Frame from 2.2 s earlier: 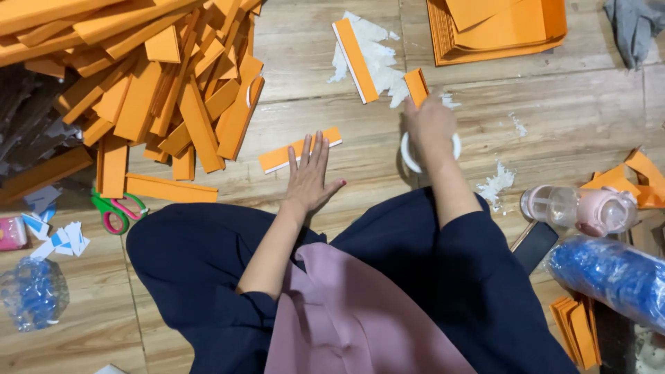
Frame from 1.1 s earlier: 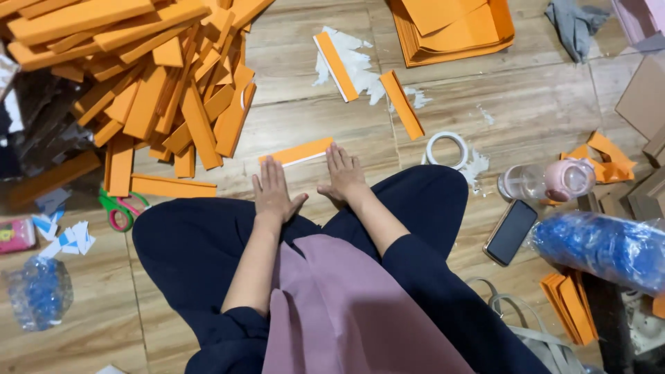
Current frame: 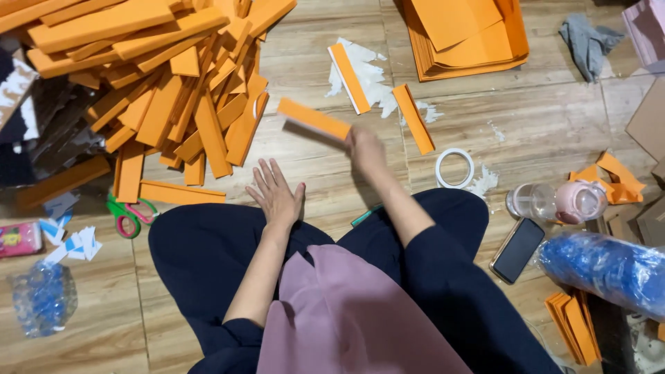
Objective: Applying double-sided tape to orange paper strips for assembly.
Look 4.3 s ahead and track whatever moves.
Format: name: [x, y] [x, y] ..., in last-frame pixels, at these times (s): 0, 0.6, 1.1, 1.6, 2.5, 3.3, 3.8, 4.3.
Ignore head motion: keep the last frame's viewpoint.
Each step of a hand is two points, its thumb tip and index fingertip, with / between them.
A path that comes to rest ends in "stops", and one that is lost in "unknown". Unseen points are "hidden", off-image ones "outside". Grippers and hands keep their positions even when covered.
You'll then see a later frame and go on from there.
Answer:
orange paper strip with white tape edge: [314, 119] [334, 88] stops
folded orange paper strip: [414, 119] [413, 111] [298, 166] [316, 162] [316, 165] [317, 160] [302, 140] [317, 140]
folded orange paper strip: hidden hidden hidden hidden hidden [320, 153] [245, 132] [245, 132]
left hand: [302, 187]/[271, 161] [305, 179]/[283, 155] [304, 178]/[302, 169] [304, 181]/[303, 159] [283, 160]/[279, 149] [302, 170]/[300, 168] [289, 155]/[290, 145] [304, 159]/[298, 157]
right hand: [346, 140]/[347, 144] [419, 124]/[423, 125] [308, 182]/[315, 176] [309, 179]/[312, 181] [315, 169]/[312, 171] [314, 169]/[309, 171] [330, 156]/[327, 156] [332, 151]/[340, 134]

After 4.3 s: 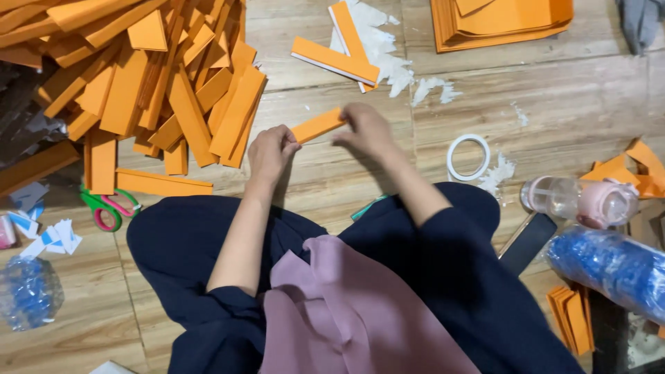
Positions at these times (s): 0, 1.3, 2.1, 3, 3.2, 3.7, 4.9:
white double-sided tape roll: [469, 157] [470, 157] [331, 163] [301, 161] [299, 163] [298, 163] [319, 157]
folded orange paper strip: [315, 127] [303, 130] [297, 128] [303, 126] stops
left hand: [300, 147]/[293, 145] [278, 156]/[264, 159] [319, 170]/[323, 164] [269, 152]/[271, 151] stops
right hand: [331, 139]/[342, 118] [465, 143]/[461, 120] [330, 152]/[324, 120] [280, 147]/[282, 148] [281, 147]/[282, 149] [279, 147]/[282, 148] [283, 150]/[288, 150]

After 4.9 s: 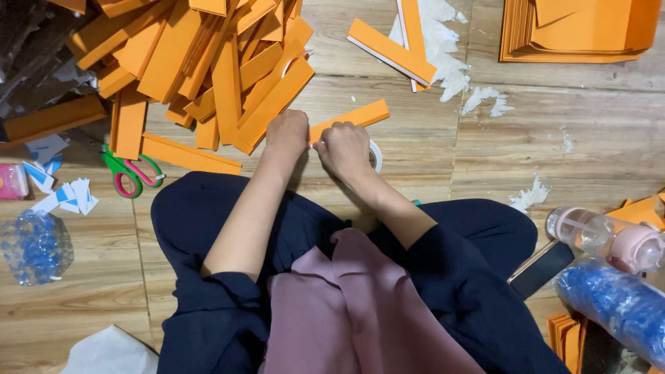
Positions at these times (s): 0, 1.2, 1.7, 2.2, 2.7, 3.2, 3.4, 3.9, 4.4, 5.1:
white double-sided tape roll: [359, 159] [413, 139] [412, 139] [411, 139] [410, 138] [409, 142] [405, 147] [404, 150] [425, 134] [430, 174]
folded orange paper strip: [346, 121] [347, 121] [347, 121] [346, 121] [345, 121] [345, 121] [340, 126] [338, 128] [334, 131] [416, 67]
left hand: [300, 140]/[304, 137] [303, 143]/[306, 141] [303, 141]/[306, 141] [300, 141]/[303, 142] [302, 147]/[295, 130] [291, 134]/[295, 130] [371, 164]/[366, 122] [354, 168]/[313, 134] [391, 175]/[382, 126] [380, 66]/[396, 47]
right hand: [321, 144]/[326, 145] [393, 115]/[395, 111] [392, 114]/[393, 109] [391, 114]/[393, 109] [391, 110]/[395, 109] [389, 113]/[394, 113] [384, 120]/[389, 119] [384, 125]/[388, 124] [380, 125]/[380, 122] [414, 125]/[427, 132]

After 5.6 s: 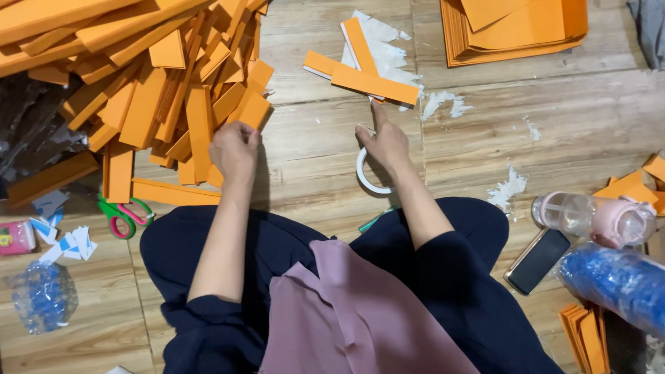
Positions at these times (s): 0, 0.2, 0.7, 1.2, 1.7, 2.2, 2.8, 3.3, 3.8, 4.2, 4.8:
white double-sided tape roll: [379, 169] [371, 170] [367, 175] [366, 175] [366, 173] [377, 171] [348, 190] [340, 196] stops
folded orange paper strip: [243, 133] [252, 123] [243, 139] [251, 131] [259, 142] [329, 149] [330, 152] [330, 158] stops
folded orange paper strip: hidden hidden [251, 151] [257, 137] [265, 152] [255, 161] stops
left hand: [258, 135]/[253, 136] [263, 133]/[258, 134] [246, 134]/[242, 133] [260, 165]/[239, 156] [239, 152]/[231, 153] [325, 169]/[318, 146] [315, 178]/[316, 163] [307, 183]/[303, 174] [304, 181]/[300, 177] [297, 186]/[299, 179] [298, 196]/[300, 179]
right hand: [359, 130]/[373, 103] [348, 129]/[351, 117] [343, 138]/[344, 132] [342, 141]/[342, 133] [344, 143]/[345, 131] [364, 136]/[367, 140] [314, 186]/[320, 183] [308, 189]/[315, 186] stops

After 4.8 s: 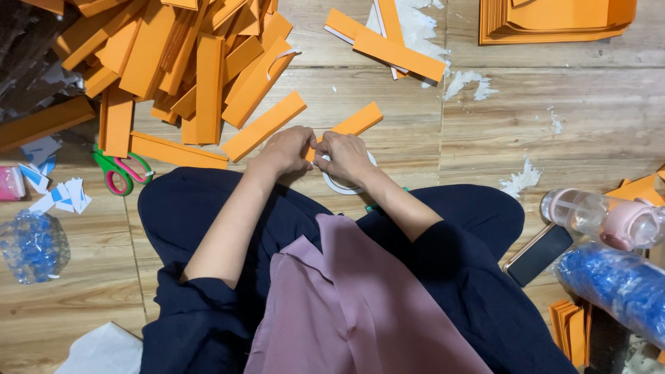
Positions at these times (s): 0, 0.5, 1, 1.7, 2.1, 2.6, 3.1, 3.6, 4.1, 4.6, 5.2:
white double-sided tape roll: [348, 171] [350, 170] [371, 150] [409, 133] [410, 134] [410, 134] [408, 134] [413, 138] [409, 151] [405, 153] [412, 149]
folded orange paper strip: [344, 131] [344, 131] [345, 126] [343, 126] [344, 126] [343, 127] [343, 126] [345, 129] [338, 135] [331, 133] [329, 139]
left hand: [309, 167]/[312, 149] [311, 161]/[314, 147] [308, 142]/[316, 135] [303, 144]/[312, 135] [302, 145]/[311, 135] [301, 144]/[311, 135] [303, 144]/[311, 134] [302, 142]/[314, 133] [381, 180]/[378, 134] [341, 179]/[297, 146] [393, 177]/[377, 127]
right hand: [316, 162]/[322, 159] [318, 160]/[324, 160] [346, 144]/[354, 141] [381, 120]/[386, 116] [387, 111]/[391, 110] [388, 109]/[390, 108] [385, 107]/[388, 107] [390, 111]/[395, 113] [383, 129]/[390, 130] [380, 131]/[385, 130] [380, 128]/[382, 131]

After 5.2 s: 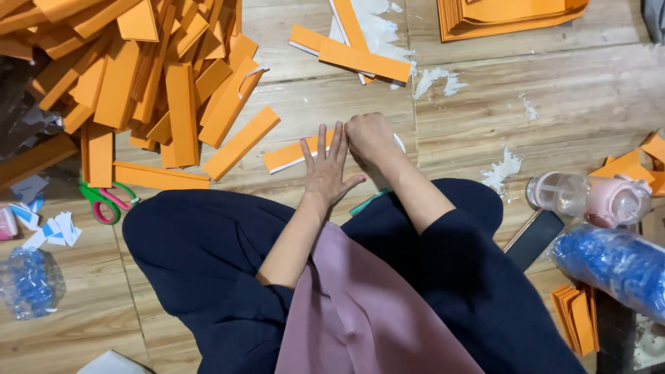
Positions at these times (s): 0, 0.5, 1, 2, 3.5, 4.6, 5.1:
white double-sided tape roll: [384, 151] [411, 144] [404, 146] [426, 147] [424, 145] [320, 168] [315, 173]
folded orange paper strip: [306, 150] [289, 153] [368, 44] stops
folded orange paper strip: [241, 143] [241, 143] [241, 143] [303, 169] [314, 125] [320, 131] [320, 131]
left hand: [368, 180]/[347, 133] [323, 155]/[319, 150] [284, 117]/[279, 104] [319, 177]/[312, 175] [291, 155]/[281, 150] [287, 150]/[284, 151] [281, 151]/[283, 151]
right hand: [352, 134]/[355, 137] [395, 98]/[419, 93] [381, 135]/[392, 123] [331, 168]/[331, 157] [431, 124]/[434, 109] [301, 152]/[304, 150] [296, 151]/[302, 153]

